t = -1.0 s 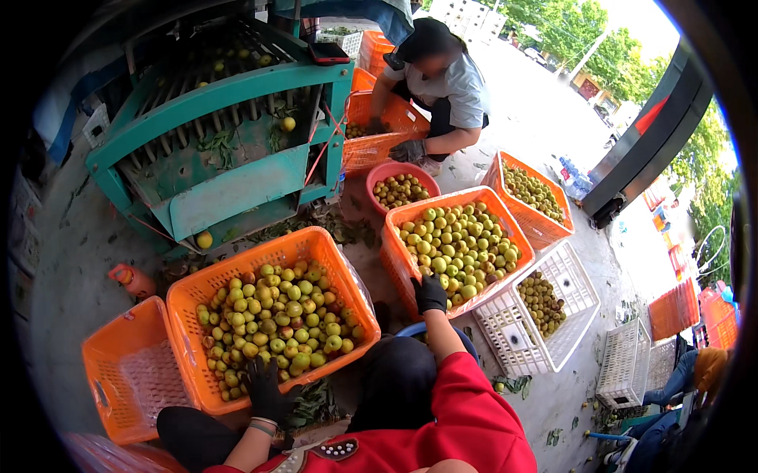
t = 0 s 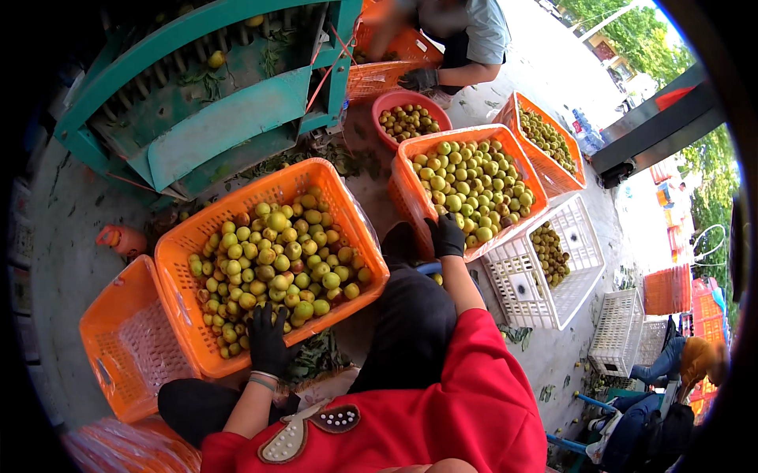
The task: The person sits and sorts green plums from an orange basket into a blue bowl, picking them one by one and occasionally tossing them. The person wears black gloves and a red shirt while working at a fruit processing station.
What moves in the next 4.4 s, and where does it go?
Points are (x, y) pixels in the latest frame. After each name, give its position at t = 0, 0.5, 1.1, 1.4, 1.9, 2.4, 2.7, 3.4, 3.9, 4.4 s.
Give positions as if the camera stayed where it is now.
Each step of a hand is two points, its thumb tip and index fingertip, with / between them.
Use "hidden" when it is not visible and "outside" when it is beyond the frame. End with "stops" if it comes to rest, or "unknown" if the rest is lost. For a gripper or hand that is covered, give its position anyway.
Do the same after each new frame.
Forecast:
orange basket of yellow-green plums: (272, 265) (272, 265) (272, 265) (272, 265) (272, 265) (268, 267) (272, 271) (349, 243) (348, 248) (341, 242)
orange basket heaped with green plums: (468, 192) (476, 187) (481, 175) (492, 169) (476, 177) (478, 173) (478, 173) (485, 162) (483, 163) (467, 151)
empty plastic-lined orange basket: (136, 341) (136, 341) (136, 341) (136, 341) (136, 341) (136, 341) (136, 341) (191, 298) (193, 293) (194, 300)
left hand: (295, 344)/(282, 310) (290, 347)/(280, 315) (283, 352)/(279, 323) (288, 348)/(284, 319) (297, 340)/(288, 312) (198, 311)/(187, 311) (192, 303)/(187, 316) (263, 274)/(258, 276) (261, 274)/(261, 275) (274, 267)/(275, 272)
right hand: (426, 219)/(438, 220) (452, 219)/(463, 221) (471, 208)/(483, 213) (492, 208)/(506, 198) (511, 163)/(509, 153) (364, 235)/(363, 211) (359, 238)/(359, 224) (461, 196)/(475, 180) (468, 191)/(481, 184) (461, 159)/(484, 152)

